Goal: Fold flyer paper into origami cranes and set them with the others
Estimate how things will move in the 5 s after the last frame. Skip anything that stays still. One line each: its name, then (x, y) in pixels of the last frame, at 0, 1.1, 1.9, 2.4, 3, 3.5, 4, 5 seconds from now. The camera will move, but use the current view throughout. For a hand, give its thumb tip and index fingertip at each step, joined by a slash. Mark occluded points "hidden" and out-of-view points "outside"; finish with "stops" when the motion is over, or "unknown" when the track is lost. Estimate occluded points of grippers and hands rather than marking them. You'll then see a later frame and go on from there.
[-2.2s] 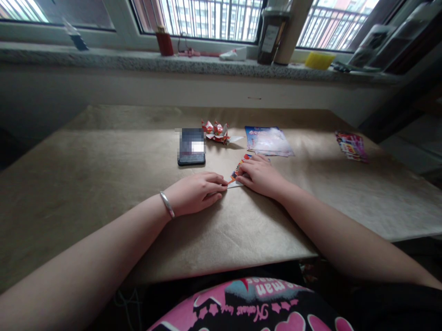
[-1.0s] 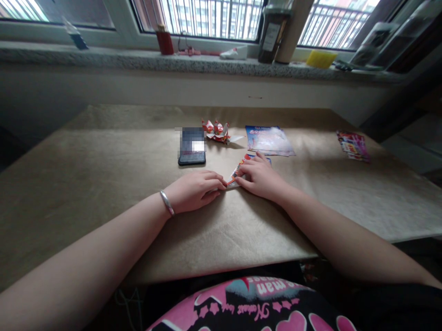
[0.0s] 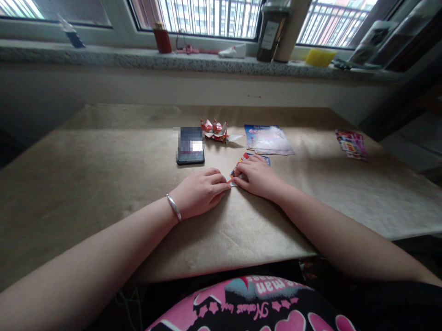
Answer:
colorful folded flyer sheet: (237, 172) (237, 173) (237, 173) (237, 173) (238, 173) (238, 172) (243, 163) (238, 171)
left hand: (226, 191)/(232, 189) (219, 192)/(226, 193) (218, 191)/(226, 190) (222, 193)/(227, 191) (219, 192)/(221, 195) (223, 194)/(229, 191) (223, 194)/(227, 191) (221, 190)/(224, 192)
right hand: (233, 180)/(237, 179) (233, 179)/(238, 179) (233, 179)/(239, 179) (233, 180)/(238, 180) (234, 180)/(239, 180) (234, 179)/(237, 178) (234, 187)/(230, 190) (245, 185)/(240, 190)

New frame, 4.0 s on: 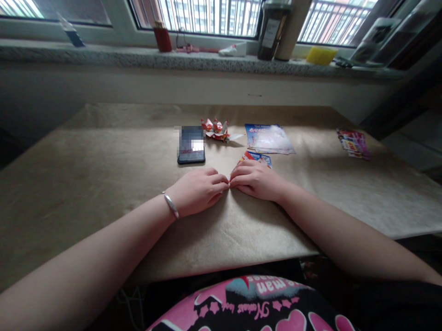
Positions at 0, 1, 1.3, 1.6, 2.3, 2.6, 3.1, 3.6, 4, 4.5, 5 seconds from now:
colorful folded flyer sheet: (243, 162) (238, 170) (236, 168) (233, 169) (234, 171) (235, 171) (232, 167) (233, 168) (235, 169) stops
left hand: (224, 193)/(227, 190) (221, 190)/(224, 191) (219, 187)/(224, 189) stops
right hand: (234, 186)/(230, 190) (245, 184)/(240, 189) (233, 185)/(229, 190) (232, 186)/(228, 188) (243, 184)/(240, 189) (246, 184)/(241, 189) (237, 183)/(233, 186) (243, 181)/(241, 186) (250, 180)/(246, 186) (257, 181)/(254, 185) (261, 180)/(257, 186)

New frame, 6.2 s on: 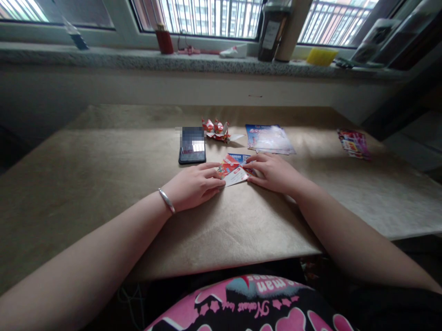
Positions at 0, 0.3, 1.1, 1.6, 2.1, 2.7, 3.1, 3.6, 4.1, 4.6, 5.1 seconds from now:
colorful folded flyer sheet: (235, 170) (234, 171) (233, 178) (232, 178) (232, 177) (234, 178) (236, 181) (239, 183) (233, 181) (233, 179) (231, 167)
left hand: (220, 188)/(225, 187) (220, 186)/(228, 183) (224, 193)/(230, 187) (227, 193)/(227, 174) (231, 193)/(225, 169) (235, 196)/(228, 164) (233, 196)/(231, 167) (226, 186)/(233, 178) (214, 183)/(216, 180) (208, 184)/(202, 187) (210, 175)/(202, 180)
right hand: (248, 178)/(243, 170) (248, 178)/(242, 169) (247, 171)/(244, 165) (236, 180)/(236, 163) (237, 180)/(236, 165) (248, 164)/(249, 167) (255, 183)/(247, 178) (251, 191)/(241, 175) (253, 190)/(244, 177) (256, 187)/(250, 182) (255, 173)/(258, 178)

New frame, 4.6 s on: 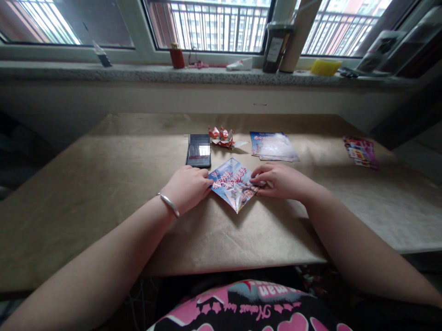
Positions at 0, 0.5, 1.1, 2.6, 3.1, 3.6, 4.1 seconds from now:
colorful folded flyer sheet: (235, 184) (233, 173) (233, 170) (230, 182) (229, 182) (229, 180) (229, 174)
left hand: (212, 188)/(207, 190) (214, 180)/(207, 183) (215, 177)/(210, 174) (213, 191)/(220, 192) (214, 195)/(216, 192) (221, 199)/(220, 190) (212, 195)/(219, 191)
right hand: (256, 191)/(251, 187) (256, 179)/(259, 184) (249, 180)/(256, 177) (254, 193)/(249, 191) (251, 191)/(246, 191) (249, 193)/(241, 193) (249, 185)/(247, 189)

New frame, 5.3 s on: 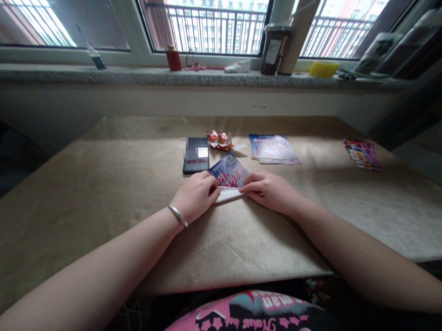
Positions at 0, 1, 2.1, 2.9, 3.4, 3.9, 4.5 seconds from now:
left hand: (220, 189)/(215, 192) (218, 192)/(214, 196) (220, 192)/(218, 194) (220, 192)/(220, 194) (225, 197)/(227, 194) (226, 203)/(232, 197) (224, 209)/(231, 199)

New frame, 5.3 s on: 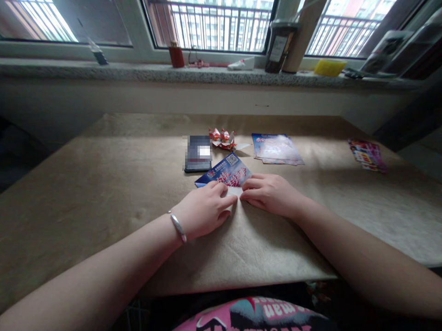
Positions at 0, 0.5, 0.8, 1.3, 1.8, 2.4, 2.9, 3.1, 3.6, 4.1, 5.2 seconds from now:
left hand: (228, 212)/(234, 202) (229, 210)/(235, 202) (227, 212)/(233, 204) (229, 212)/(235, 203) (229, 212)/(236, 203) (229, 213)/(236, 203) (230, 212)/(235, 204) (231, 210)/(236, 203) (235, 205)/(240, 201) (236, 204)/(240, 202) (221, 205)/(219, 208)
right hand: (246, 197)/(243, 201) (251, 196)/(248, 202) (257, 195)/(255, 201) (262, 194)/(260, 200) (272, 192)/(268, 198) (275, 191)/(272, 198) (278, 190)/(276, 197) (273, 187)/(269, 190) (255, 196)/(248, 201) stops

